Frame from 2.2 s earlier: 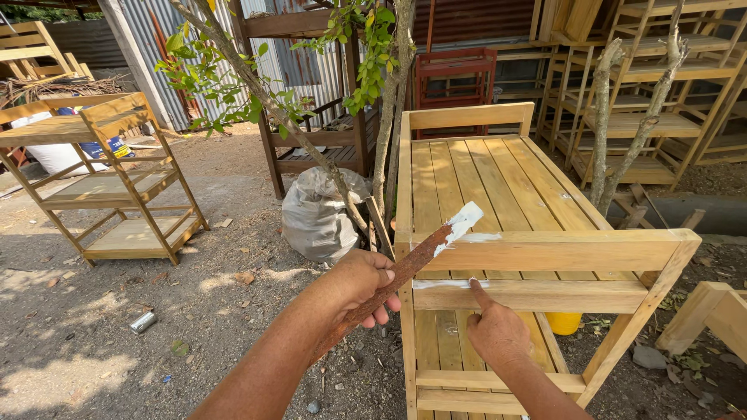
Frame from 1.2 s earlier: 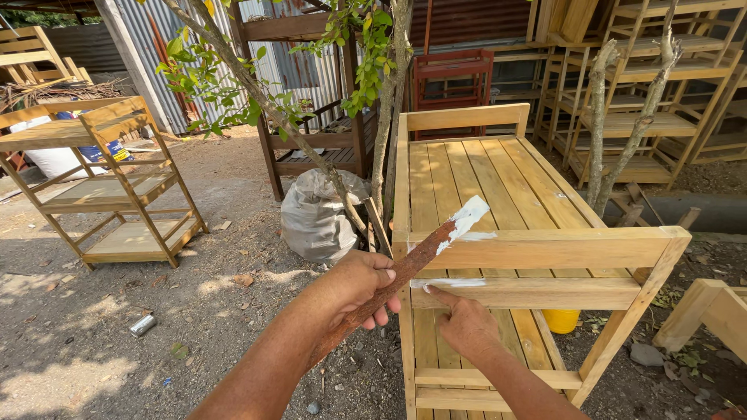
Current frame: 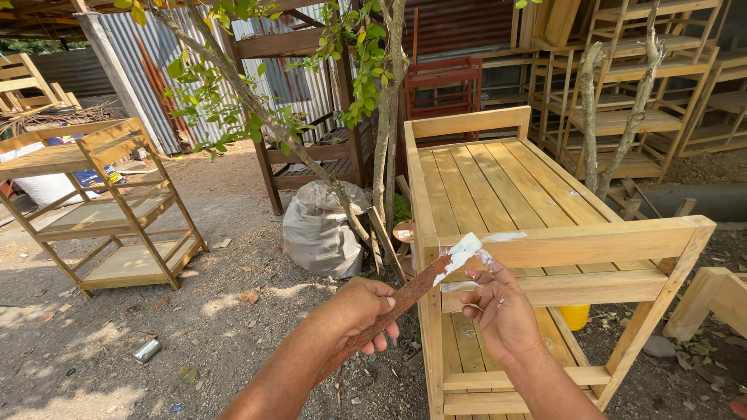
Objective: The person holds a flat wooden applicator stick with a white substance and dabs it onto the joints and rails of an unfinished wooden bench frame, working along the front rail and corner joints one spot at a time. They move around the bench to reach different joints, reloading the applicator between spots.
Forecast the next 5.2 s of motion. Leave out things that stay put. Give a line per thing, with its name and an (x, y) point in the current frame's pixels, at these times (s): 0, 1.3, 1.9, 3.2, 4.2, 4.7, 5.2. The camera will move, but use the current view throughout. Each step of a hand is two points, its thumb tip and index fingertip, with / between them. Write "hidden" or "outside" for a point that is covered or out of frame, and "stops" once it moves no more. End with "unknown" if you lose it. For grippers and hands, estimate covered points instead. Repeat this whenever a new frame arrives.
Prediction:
flat wooden applicator stick with white-coated tip: (406, 296) (418, 312) (410, 316) stops
left hand: (390, 301)/(399, 304) (403, 344)/(405, 325) (395, 349)/(392, 324) (402, 342)/(403, 319) stops
right hand: (483, 290)/(477, 257) (489, 277)/(467, 250) (459, 300)/(454, 248) (461, 332)/(438, 292) (466, 334)/(434, 307) (462, 341)/(436, 307) (447, 340)/(439, 321)

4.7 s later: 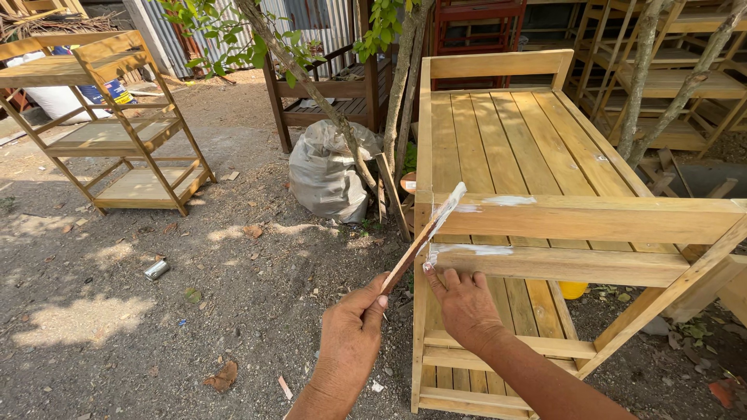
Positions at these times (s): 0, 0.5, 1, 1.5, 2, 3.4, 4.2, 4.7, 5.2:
flat wooden applicator stick with white-coated tip: (397, 272) (399, 271) (397, 274) (396, 275) (396, 279) (395, 274) (402, 281) (398, 290) (397, 291)
left hand: (384, 301)/(386, 280) (385, 300)/(389, 279) (384, 300)/(386, 278) (383, 302)/(386, 282) (382, 304)/(386, 282) (381, 296)/(385, 272) (387, 302)/(392, 282) (384, 314)/(388, 298) (384, 313)/(386, 299)
right hand: (451, 304)/(429, 268) (436, 301)/(432, 280) (435, 293)/(433, 283) (436, 283)/(436, 277) (439, 278)/(436, 270) (447, 307)/(439, 283) (448, 283)/(443, 276) (451, 286)/(467, 227) (451, 284)/(450, 230)

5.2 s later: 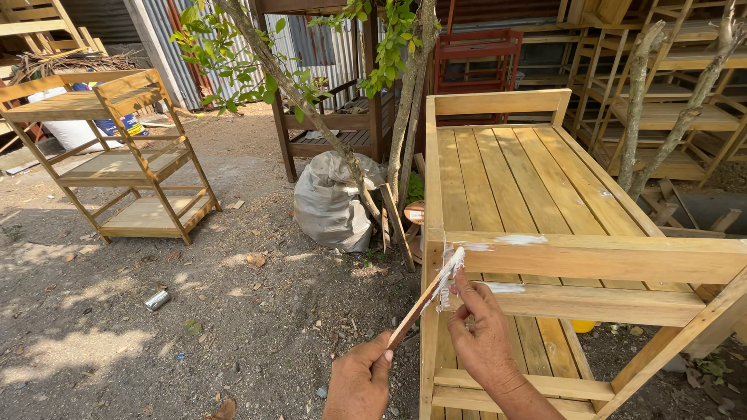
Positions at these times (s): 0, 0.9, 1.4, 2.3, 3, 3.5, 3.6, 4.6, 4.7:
right hand: (457, 321)/(455, 266) (464, 350)/(445, 304) (472, 338)/(447, 292) (475, 342)/(445, 307) (440, 355)/(444, 307) (466, 316)/(475, 268) (462, 311)/(467, 265) (473, 342)/(449, 299) (475, 343)/(449, 301)

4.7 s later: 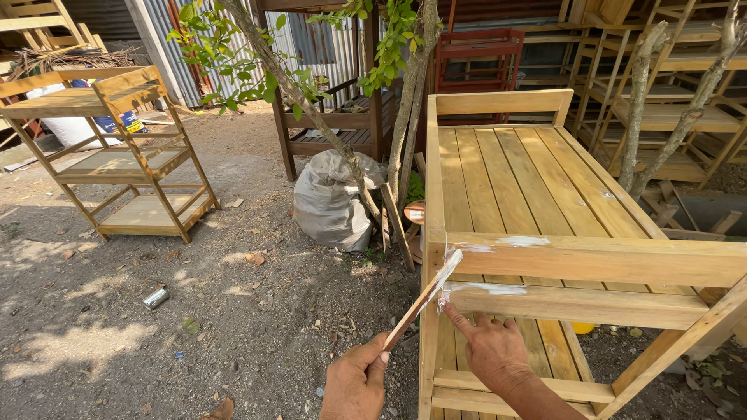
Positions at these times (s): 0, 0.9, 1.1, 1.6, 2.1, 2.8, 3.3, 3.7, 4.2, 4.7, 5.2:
flat wooden applicator stick with white-coated tip: (399, 330) (402, 329) (400, 327) (400, 329) (406, 326) (410, 325) (406, 323) (404, 323) (400, 327) (410, 323) (412, 321)
left hand: (383, 354)/(387, 339) (386, 351)/(390, 336) (385, 354)/(388, 338) (385, 352)/(388, 336) (392, 350)/(395, 334) (396, 349)/(399, 332) (392, 346)/(395, 328) (389, 347)/(392, 331) (385, 351)/(389, 335) (392, 348)/(398, 334) (395, 345)/(401, 330)
right hand: (474, 344)/(448, 301) (472, 351)/(445, 312) (466, 341)/(449, 300) (452, 324)/(447, 281) (462, 333)/(454, 290) (458, 329)/(450, 285) (459, 338)/(458, 284) (449, 348)/(439, 306) (461, 321)/(448, 280) (476, 329)/(450, 287) (482, 320)/(446, 291)

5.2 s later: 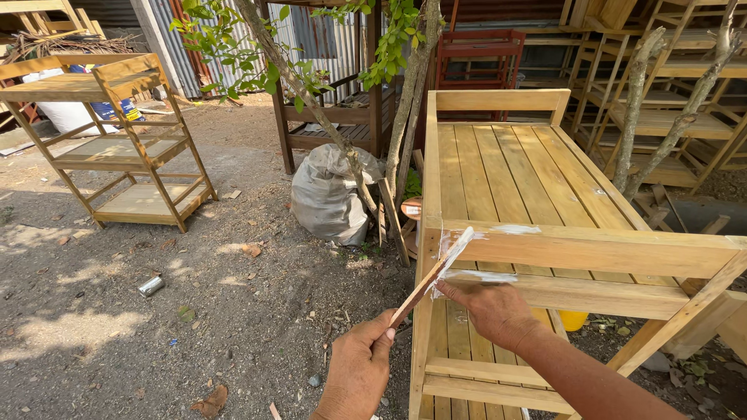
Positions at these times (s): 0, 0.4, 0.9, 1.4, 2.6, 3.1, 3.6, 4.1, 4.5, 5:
right hand: (474, 311)/(440, 283) (474, 314)/(433, 292) (478, 332)/(443, 312) (480, 344)/(456, 300) (482, 331)/(443, 298) (477, 339)/(451, 296) (460, 343)/(448, 296) (463, 349)/(439, 303) (474, 344)/(445, 301) (468, 344)/(445, 294)

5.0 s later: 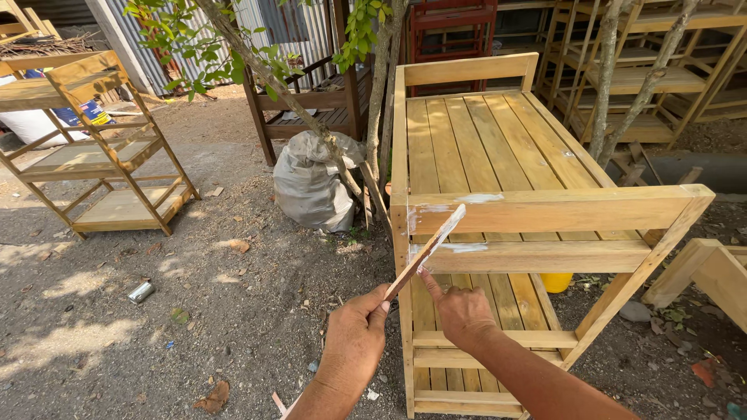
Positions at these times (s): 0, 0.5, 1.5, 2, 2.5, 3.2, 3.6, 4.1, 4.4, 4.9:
flat wooden applicator stick with white-coated tip: (400, 281) (427, 300) (454, 291) (454, 288) (459, 284) (461, 283) (460, 283) (463, 287) (470, 293) (479, 295)
left hand: (384, 305)/(389, 290) (411, 315)/(414, 309) (438, 308)/(439, 300) (436, 303)/(438, 296) (438, 297)/(445, 291) (440, 294)/(446, 286) (441, 293)/(446, 288) (444, 299)/(447, 290) (451, 305)/(455, 296) (460, 305)/(467, 300)
right hand: (453, 314)/(428, 269) (512, 288)/(516, 245) (552, 278)/(552, 245) (557, 277)/(552, 250) (553, 278)/(555, 251) (546, 290)/(546, 256) (546, 285)/(545, 256) (581, 279)/(588, 250) (566, 281)/(566, 246) (572, 295)/(571, 254)

